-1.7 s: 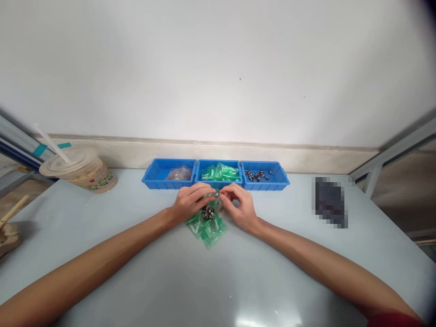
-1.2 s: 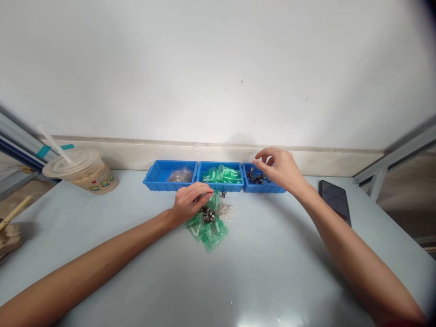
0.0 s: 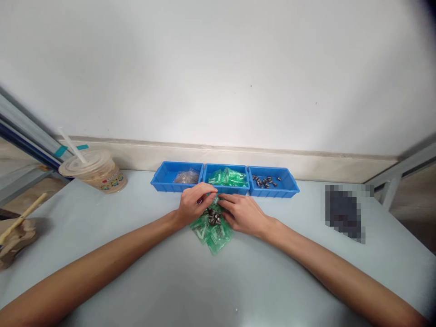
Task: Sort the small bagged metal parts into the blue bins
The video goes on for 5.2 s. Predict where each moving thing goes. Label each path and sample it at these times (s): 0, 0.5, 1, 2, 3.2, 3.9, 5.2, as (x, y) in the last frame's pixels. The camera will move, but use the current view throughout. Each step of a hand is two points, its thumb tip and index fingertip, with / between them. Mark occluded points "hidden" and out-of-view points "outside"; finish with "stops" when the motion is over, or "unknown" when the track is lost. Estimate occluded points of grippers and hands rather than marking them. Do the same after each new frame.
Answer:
small green plastic bag: (216, 203) (217, 198) (226, 187) (222, 189) (220, 198) (225, 194) (224, 193)
left hand: (213, 195)/(217, 194) (211, 192)/(217, 190) (219, 195)/(217, 191) (219, 197)/(212, 201) (221, 202)/(219, 202) (219, 200)/(219, 201) (216, 196)/(216, 196)
right hand: (225, 213)/(219, 207) (226, 203)/(221, 205) (239, 188)/(235, 189) (228, 197)/(230, 203) (231, 201)/(227, 199) (230, 198)/(231, 206) (233, 199)/(230, 199)

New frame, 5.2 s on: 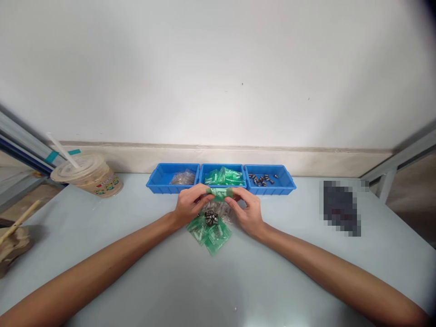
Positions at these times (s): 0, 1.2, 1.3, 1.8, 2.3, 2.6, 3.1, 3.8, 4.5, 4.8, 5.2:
small green plastic bag: (219, 193) (219, 193) (217, 198) (219, 183) (221, 176) (231, 174) stops
left hand: (212, 196)/(211, 196) (211, 196)/(211, 200) (212, 198)/(213, 200) (207, 192)/(206, 182) (204, 190)/(206, 185) (204, 177)/(206, 177) (188, 217)/(191, 214) (191, 215)/(191, 217) (218, 196)/(220, 193) (218, 198)/(219, 193) (218, 201)/(217, 192)
right hand: (228, 199)/(226, 199) (226, 199)/(225, 195) (225, 201)/(222, 200) (230, 186)/(227, 186) (231, 181)/(227, 181) (227, 198)/(226, 198) (232, 207)/(233, 207) (215, 217)/(215, 213) (232, 194)/(226, 195) (231, 196)/(226, 197) (224, 202)/(220, 201)

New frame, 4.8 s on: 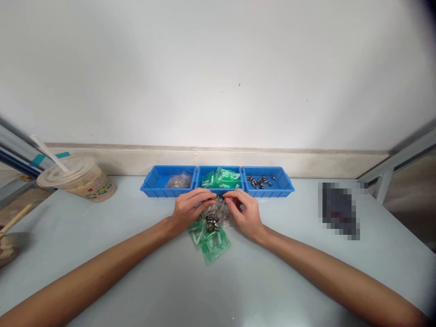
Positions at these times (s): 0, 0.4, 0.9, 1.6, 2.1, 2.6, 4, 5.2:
right hand: (229, 200)/(223, 201) (221, 207)/(217, 206) (224, 204)/(220, 206) (224, 204)/(222, 212) (223, 207)/(216, 201) (224, 205)/(219, 202) (221, 208)/(219, 210) (222, 208)/(218, 205)

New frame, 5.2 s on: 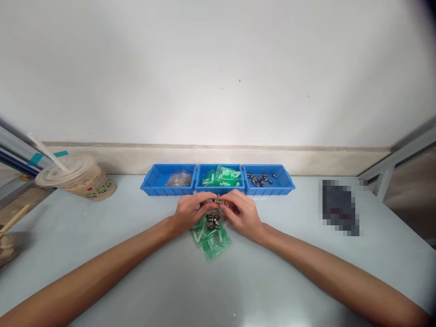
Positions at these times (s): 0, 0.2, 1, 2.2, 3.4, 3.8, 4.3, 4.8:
left hand: (215, 204)/(215, 199) (216, 205)/(215, 200) (217, 206)/(217, 200) (206, 197)/(213, 195) (206, 197)/(213, 196) (216, 198)/(216, 189) (216, 201)/(217, 199) (217, 203)/(217, 203)
right hand: (223, 205)/(218, 202) (222, 206)/(217, 203) (224, 203)/(221, 205) (232, 200)/(233, 201) (220, 210)/(223, 212) (229, 194)/(224, 199) (223, 200)/(222, 204) (224, 201)/(223, 205)

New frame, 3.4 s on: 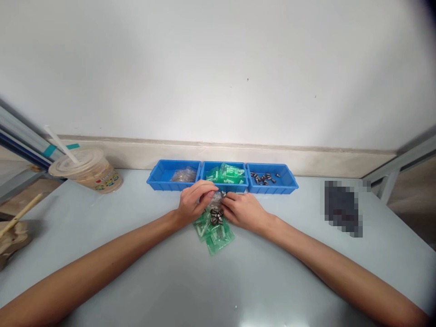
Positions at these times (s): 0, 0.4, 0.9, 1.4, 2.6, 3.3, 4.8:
small clear plastic bag: (219, 198) (225, 191) (223, 191) (223, 193) (221, 195) (220, 198) hidden
left hand: (211, 192)/(218, 191) (220, 194)/(221, 185) (220, 196)/(221, 194) (222, 198)/(221, 198) (218, 197)/(218, 200) (216, 197)/(218, 198) (208, 194)/(200, 195)
right hand: (223, 205)/(226, 208) (234, 189)/(228, 194) (227, 195)/(226, 199) (228, 196)/(227, 200) (225, 199)/(223, 200) (222, 201)/(229, 209) (225, 204)/(221, 207)

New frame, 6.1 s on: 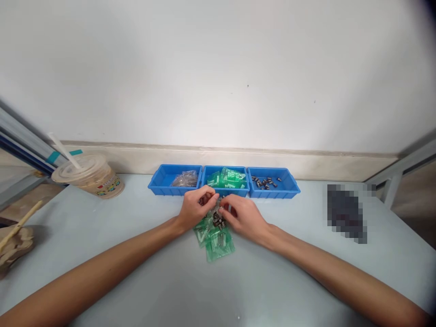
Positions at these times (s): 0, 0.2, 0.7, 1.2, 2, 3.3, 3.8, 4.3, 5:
small dark metal part: (221, 208) (225, 198) (225, 197) (225, 200) (223, 197) (222, 196) (221, 197) stops
left hand: (218, 195)/(214, 200) (218, 194)/(216, 196) (221, 198)/(222, 194) (222, 204)/(225, 199) (218, 199)/(220, 194) (220, 200)/(222, 195) (220, 199)/(222, 195) (220, 199)/(222, 194) (217, 200)/(219, 196)
right hand: (221, 210)/(220, 212) (229, 199)/(225, 199) (230, 197)/(228, 200) (229, 198)/(228, 206) (230, 205)/(222, 202) unknown

